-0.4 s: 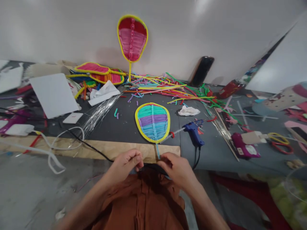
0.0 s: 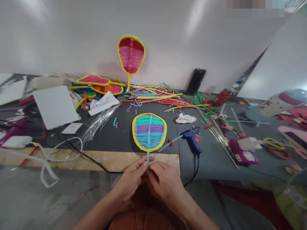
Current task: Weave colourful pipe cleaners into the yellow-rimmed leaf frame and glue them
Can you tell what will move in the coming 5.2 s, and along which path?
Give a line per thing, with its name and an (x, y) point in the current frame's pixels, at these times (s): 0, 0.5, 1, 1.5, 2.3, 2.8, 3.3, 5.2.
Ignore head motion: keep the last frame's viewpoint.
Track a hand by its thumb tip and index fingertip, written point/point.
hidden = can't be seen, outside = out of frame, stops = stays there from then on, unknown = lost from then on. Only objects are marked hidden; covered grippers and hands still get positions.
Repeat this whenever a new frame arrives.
yellow-rimmed teal, purple and blue leaf: (149, 133) (145, 129) (145, 132) (145, 136) (141, 144) (140, 151) stops
blue hot glue gun: (191, 139) (191, 137) (217, 139) (226, 141) (197, 130) (196, 135) stops
crumpled white tissue: (186, 119) (186, 119) (186, 119) (186, 119) (186, 119) (186, 119) (186, 119) (131, 103)
left hand: (150, 163)/(153, 162) (143, 162)/(141, 159) (141, 163)/(141, 161) (132, 159)/(132, 162) (149, 118)/(148, 121) (150, 124)/(148, 128) (145, 126)/(147, 127) (123, 107)/(126, 98)
right hand: (150, 171)/(148, 173) (189, 142)/(192, 135) (215, 144)/(220, 137) (220, 143)/(214, 142) (201, 137)/(201, 129) (161, 128)/(156, 123) (188, 83)/(185, 85) (198, 121)/(195, 130)

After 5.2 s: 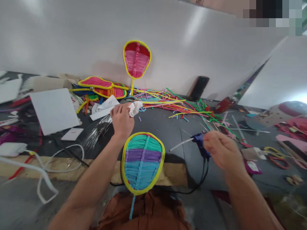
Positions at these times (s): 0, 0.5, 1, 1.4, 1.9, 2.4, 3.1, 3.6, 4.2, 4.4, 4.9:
crumpled white tissue: (135, 108) (128, 115) stops
short teal pipe cleaner piece: (117, 128) (117, 128) (117, 128) (117, 128) (117, 128) (117, 128) (117, 128) (115, 132) (202, 133) hidden hidden
short light blue pipe cleaner piece: hidden hidden hidden hidden hidden (161, 142) (121, 152) (120, 152) (128, 157) (133, 157) (130, 173)
left hand: (129, 113)/(131, 104) (158, 142)/(156, 131) (156, 149)/(152, 135) (160, 143)/(155, 129) (161, 142)/(159, 129) (163, 143)/(160, 146) (117, 154)/(119, 155) (116, 154)/(119, 155) (125, 158)/(128, 159) (128, 160)/(130, 161) (131, 176)/(131, 177)
right hand: (210, 133)/(205, 140) (263, 179)/(260, 185) (248, 152)/(239, 167) (195, 120)/(194, 116) (184, 116)/(185, 115) (164, 143)/(161, 146) (139, 123)/(136, 122) (119, 130)/(118, 132) (203, 140)/(202, 132) (204, 156)/(200, 151) (203, 152)/(206, 145)

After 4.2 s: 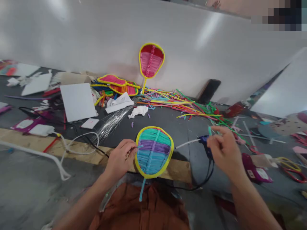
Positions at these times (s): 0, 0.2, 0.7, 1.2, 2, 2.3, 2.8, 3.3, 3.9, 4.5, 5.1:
short light blue pipe cleaner piece: (138, 147) (142, 148) (139, 162) (143, 158) (167, 131) (169, 132) (171, 130) (178, 123) (179, 123) (177, 123) (168, 129)
short purple pipe cleaner piece: hidden hidden hidden hidden (159, 134) (159, 136) (158, 134) (148, 124) (148, 123) (147, 122) (151, 126)
left hand: (135, 148)/(137, 149) (138, 150)/(139, 151) (139, 164)/(139, 166) (143, 160)/(143, 161) (169, 130)/(169, 133) (167, 132)/(167, 136) (166, 129)/(161, 135) (155, 120)/(155, 123) (153, 121)/(154, 122) (155, 119)/(154, 119) (166, 130)/(167, 132)
right hand: (211, 138)/(210, 131) (211, 155)/(207, 151) (209, 152)/(213, 146) (220, 148)/(220, 140) (175, 131)/(172, 126) (171, 134)/(167, 131) (174, 129)/(172, 131) (183, 124)/(180, 125) (184, 124)/(181, 125) (183, 124)/(179, 124) (171, 131)/(168, 128)

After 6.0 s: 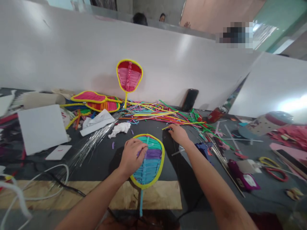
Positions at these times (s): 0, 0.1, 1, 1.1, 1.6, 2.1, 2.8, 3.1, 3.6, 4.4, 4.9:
short teal pipe cleaner piece: hidden hidden hidden hidden hidden hidden hidden hidden hidden (127, 128) (148, 141)
left hand: (147, 147)/(148, 147) (146, 147)/(148, 147) (145, 146)/(148, 146) (145, 146)/(147, 146) (145, 145)/(147, 145) (145, 145)/(146, 145) (145, 144)/(146, 145) (144, 144)/(146, 145) (143, 144)/(145, 143) (127, 131)/(129, 133) (145, 146)/(146, 146)
right hand: (171, 130)/(169, 128) (168, 130)/(167, 129) (170, 130)/(172, 128) (170, 132)/(172, 130) (182, 124)/(178, 123) (176, 123)/(177, 123) (170, 121)/(172, 119) (175, 115)/(176, 114) (162, 136)/(160, 132) (147, 126)/(148, 123) (153, 143)/(150, 138)

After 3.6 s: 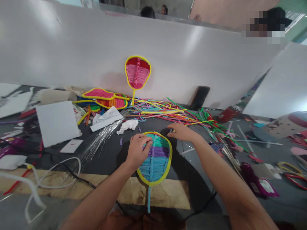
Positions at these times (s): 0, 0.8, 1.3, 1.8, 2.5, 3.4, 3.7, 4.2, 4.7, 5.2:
short teal pipe cleaner piece: hidden (134, 125) (155, 139) (161, 140) (170, 141) (171, 144) (167, 147) (168, 145) (167, 145) (165, 146)
short purple pipe cleaner piece: (144, 146) hidden hidden hidden (151, 146) (152, 148) stops
left hand: (151, 141)/(152, 141) (135, 128)/(136, 129) (152, 143)/(153, 143) (161, 125)/(161, 127) (161, 143)/(162, 143) (167, 148)/(162, 150) (165, 152)/(161, 154) (167, 146)/(162, 149) (164, 151)/(163, 152) (166, 145)/(162, 149)
right hand: (169, 134)/(168, 130) (154, 124)/(155, 121) (161, 141)/(157, 136) (180, 139)/(178, 141) (171, 144)/(170, 148) (169, 146)/(167, 149) (166, 150)/(166, 153) (168, 147)/(166, 149) stops

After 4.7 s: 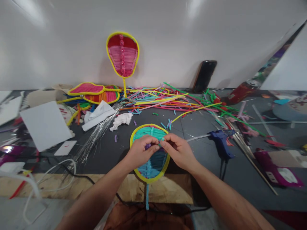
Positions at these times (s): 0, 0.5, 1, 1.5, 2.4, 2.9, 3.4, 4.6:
short teal pipe cleaner piece: (162, 141) (159, 142) (161, 142) (158, 143) (158, 147) (159, 142) (158, 146) (157, 149)
left hand: (159, 147)/(158, 148) (159, 142)/(156, 145) (159, 144)/(158, 145) (160, 145)/(157, 147) (158, 147)/(157, 151) (159, 142)/(156, 144) (156, 146)/(155, 151) (161, 151)/(156, 155)
right hand: (161, 142)/(162, 146) (162, 143)/(161, 146) (162, 141)/(163, 145) (160, 144)/(159, 147) (160, 145)/(159, 148) (161, 142)/(161, 146) (159, 146)/(159, 151) (158, 152)/(158, 152)

